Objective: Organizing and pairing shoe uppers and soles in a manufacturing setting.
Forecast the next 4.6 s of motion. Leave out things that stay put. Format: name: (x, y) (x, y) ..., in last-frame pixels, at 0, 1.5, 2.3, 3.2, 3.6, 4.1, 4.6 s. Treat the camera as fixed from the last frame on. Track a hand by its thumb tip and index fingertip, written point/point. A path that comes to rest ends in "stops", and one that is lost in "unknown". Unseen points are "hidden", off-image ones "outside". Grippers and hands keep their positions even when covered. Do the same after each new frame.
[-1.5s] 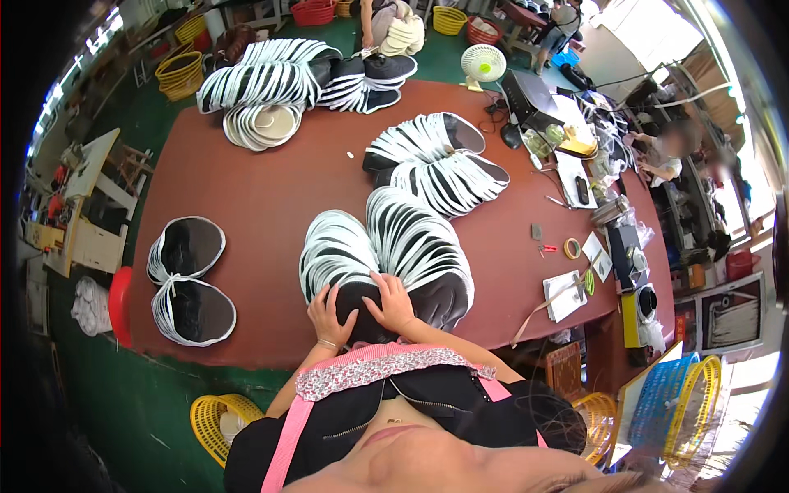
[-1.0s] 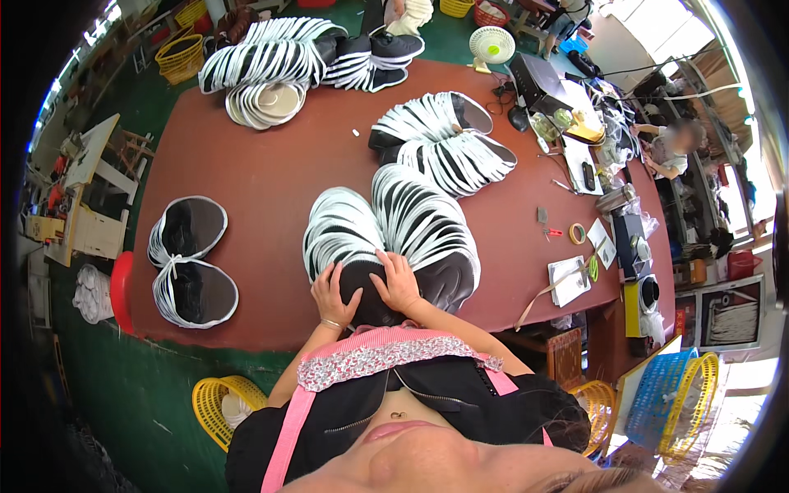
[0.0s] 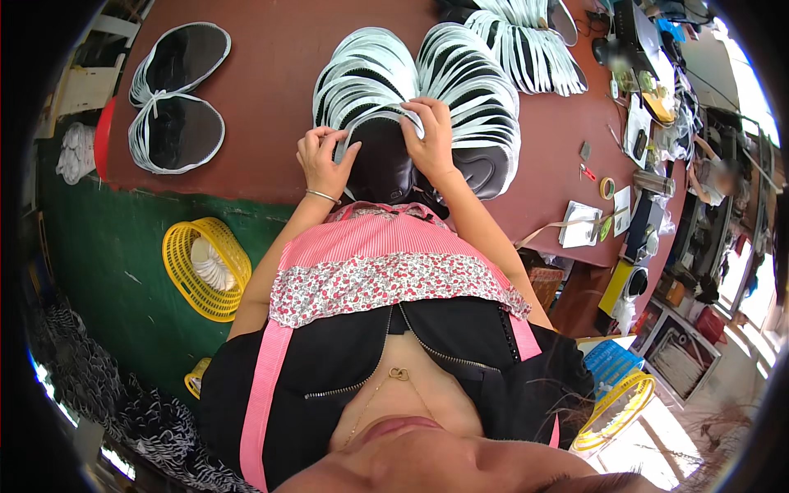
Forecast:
left hand: (357, 146)/(346, 135) (386, 179)/(380, 175) (357, 139)/(345, 134) (340, 126)/(336, 122) (334, 119)/(327, 121) (330, 130)/(326, 126) (330, 136)/(333, 119)
right hand: (402, 123)/(406, 106) (410, 193)/(399, 188) (415, 194)/(392, 174) (414, 194)/(397, 178) (415, 191)/(395, 173) (407, 184)/(394, 175) (412, 184)/(393, 164)

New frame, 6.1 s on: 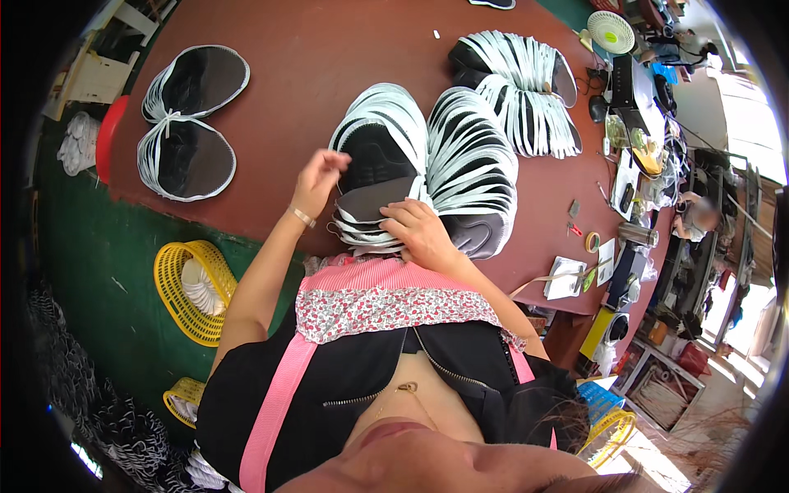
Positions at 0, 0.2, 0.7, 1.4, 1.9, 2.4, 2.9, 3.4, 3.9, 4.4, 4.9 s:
left hand: (340, 170)/(340, 165) (346, 150)/(340, 146) (331, 160)/(331, 141) (341, 153)/(346, 137) (356, 182)/(367, 182) (363, 146)/(342, 120) (365, 197)/(368, 182) (348, 178)/(353, 163) (369, 181)/(377, 175) (371, 187)/(370, 175) (367, 176)/(361, 154)
right hand: (402, 248)/(386, 226) (402, 246)/(382, 219) (402, 235)/(386, 212) (398, 233)/(384, 215) (405, 232)/(388, 196) (397, 227)/(384, 201) (399, 218)/(391, 192) (385, 143)/(387, 133) (397, 123)/(404, 110) (401, 119)/(407, 112) (406, 148)/(405, 151)

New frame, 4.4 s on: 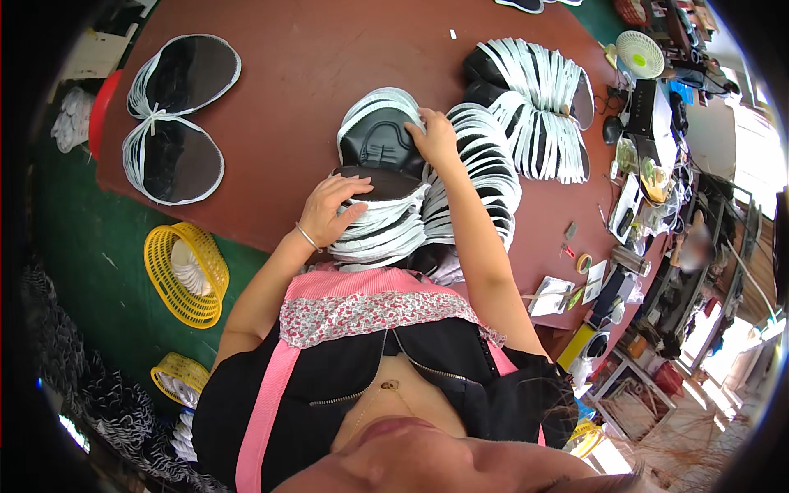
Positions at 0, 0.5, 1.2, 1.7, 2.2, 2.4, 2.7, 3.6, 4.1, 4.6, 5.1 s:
large tied bundle of black shoe uppers with white edges: (425, 185) (420, 185) (425, 184) (417, 183) (422, 180) (417, 179) (427, 180) (413, 181) (430, 224) (449, 255) (325, 164)
left hand: (365, 207)/(365, 190) (361, 195)/(357, 168) (369, 205)/(360, 181) (369, 203)/(362, 181) (362, 175)/(348, 139) (366, 178)/(359, 152) (375, 183)/(372, 169) (368, 185)/(362, 157) (410, 164)/(401, 167) (379, 216)/(392, 224) (297, 169)/(286, 171)
right hand: (404, 127)/(411, 119) (406, 166)/(405, 168) (407, 124)/(409, 115) (396, 167)/(395, 164) (409, 115)/(412, 115) (402, 158)/(402, 159) (415, 103)/(422, 105) (401, 128)/(401, 129) (399, 246)/(401, 248) (438, 272)/(459, 263) (355, 239)/(348, 231)

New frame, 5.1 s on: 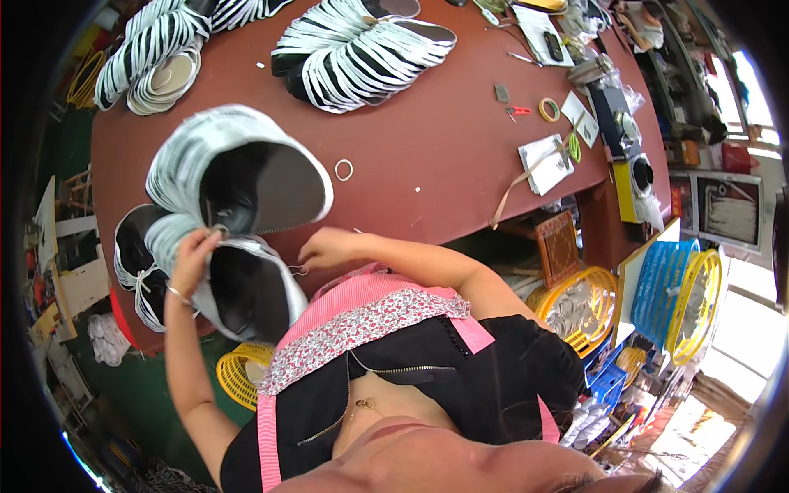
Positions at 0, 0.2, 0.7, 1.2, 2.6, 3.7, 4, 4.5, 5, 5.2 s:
large tied bundle of black shoe uppers with white edges: (232, 222) (239, 229) (242, 227) (251, 235) (269, 226) stops
large tied bundle of black shoe uppers with white edges: (361, 52) (361, 52) (365, 104) (380, 130) (421, 130) stops
green-handled scissors: (574, 143) (574, 143) (574, 143) (574, 143) (569, 140) (587, 157) stops
long tan fabric strap: (520, 177) (520, 177) (520, 177) (520, 177) (530, 166) (495, 153) (455, 129) (448, 123) stops
white paper pad with metal clip: (546, 164) (546, 164) (546, 164) (546, 164) (546, 164) (537, 168) (531, 171) (535, 169) (534, 168) (524, 172)
dark pen: (523, 58) (523, 58) (523, 58) (523, 58) (523, 58) (523, 58) (523, 58) (510, 64) (563, 132) (552, 145)
left hand: (220, 239)/(219, 247) (252, 241)/(235, 236) (231, 220)/(223, 240) (248, 233)/(236, 252) (508, 178)/(501, 170) (492, 168)/(481, 155) (463, 149)/(450, 135) (519, 185)/(504, 172) (514, 184)/(512, 177) (504, 186)/(503, 178)
right hand: (303, 254)/(299, 252) (381, 94)/(386, 89) (345, 158)/(355, 158) (372, 179)/(369, 150) (554, 149)/(563, 143) (548, 156)/(553, 150) (545, 130)/(547, 125) (512, 72)/(513, 66) (544, 150)/(542, 138) (533, 170)/(532, 147)

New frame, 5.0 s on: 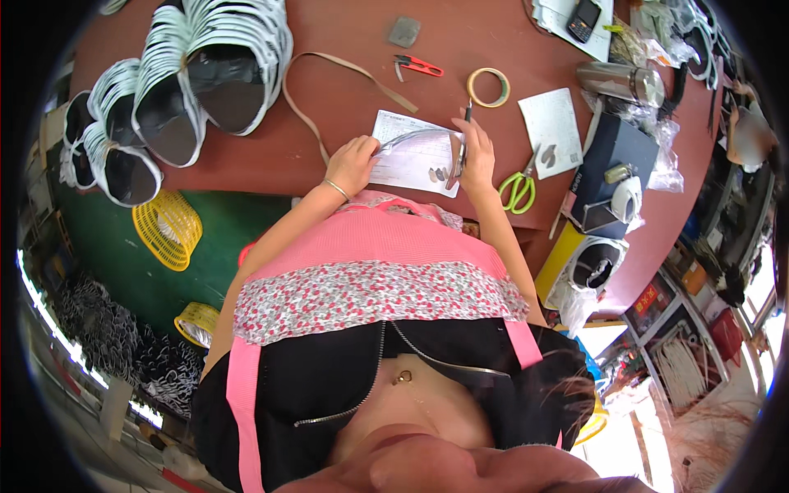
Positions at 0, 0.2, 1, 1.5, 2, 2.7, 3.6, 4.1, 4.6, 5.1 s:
white paper pad with metal clip: (417, 154) (395, 152) stops
dark pen: (466, 129) (433, 139) (411, 143) (414, 141) (414, 138) (413, 138) (394, 157) (408, 157) (420, 151) (419, 152)
left hand: (376, 159)/(374, 150) (358, 155)/(357, 146) (365, 155)/(354, 118) (365, 155)/(357, 117) (364, 154)/(358, 118) (363, 155)/(363, 124) (373, 174)/(402, 160) stops
right hand: (452, 139)/(456, 120) (417, 156)/(428, 125) (400, 150)/(407, 131) (400, 149)/(407, 132) (399, 150)/(405, 132) (400, 150)/(405, 130) (392, 141)/(396, 131) (398, 141)/(403, 141) (408, 135)/(416, 139) (405, 136)/(411, 138)

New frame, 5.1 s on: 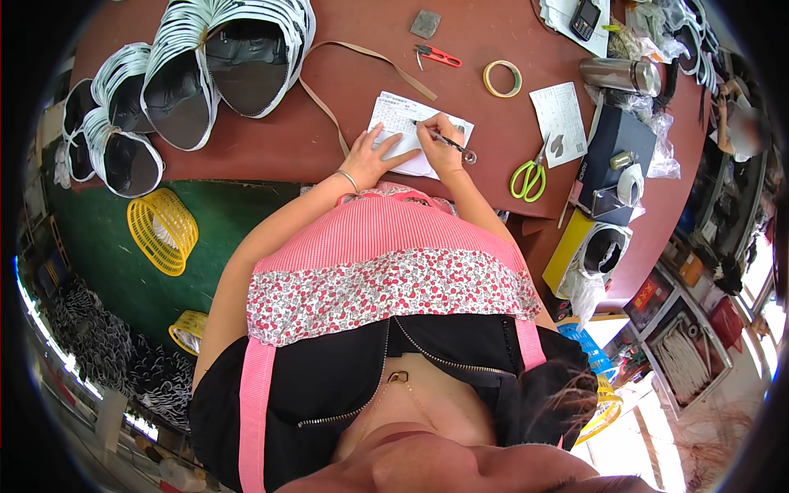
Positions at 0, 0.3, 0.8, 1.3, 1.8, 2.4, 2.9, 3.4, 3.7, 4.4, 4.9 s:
large tied bundle of black shoe uppers with white edges: (120, 123) (120, 123) (120, 123) (120, 123) (120, 123) (135, 107) (121, 185) (113, 265) (122, 296) (129, 277) (142, 261)
large tied bundle of black shoe uppers with white edges: (223, 59) (223, 59) (223, 59) (223, 59) (223, 59) (255, 24) (224, 49) (94, 184) (86, 230) (97, 226) (126, 224)
small tied bundle of black shoe uppers with white edges: (78, 131) (78, 131) (78, 131) (78, 131) (78, 131) (78, 131) (78, 131) (78, 131) (78, 131) (78, 131) (99, 115)
white paper pad with metal clip: (417, 136) (416, 136) (417, 135) (403, 145) (391, 143) hidden hidden hidden hidden hidden hidden
dark pen: (440, 137) (437, 137) (436, 133) (433, 89) (401, 96) hidden hidden hidden hidden hidden hidden
left hand: (381, 168)/(417, 154) (383, 163)/(415, 153) (383, 164)/(417, 154) (363, 159)/(370, 132) (248, 158)/(247, 149) (145, 96)/(141, 101) (128, 181)/(125, 189) (107, 261)/(120, 266) (116, 289)/(127, 288) (124, 258)/(136, 264) (134, 256)/(145, 254)
right hand: (420, 125)/(427, 128) (415, 126)/(422, 128) (425, 120)/(429, 117) (445, 95)/(445, 76) (279, 102)/(267, 64) (252, 30)/(276, 1) (228, 36)/(249, 24) (90, 175)/(92, 161) (82, 230)/(78, 222) (94, 249)/(93, 243) (104, 112)/(95, 113)

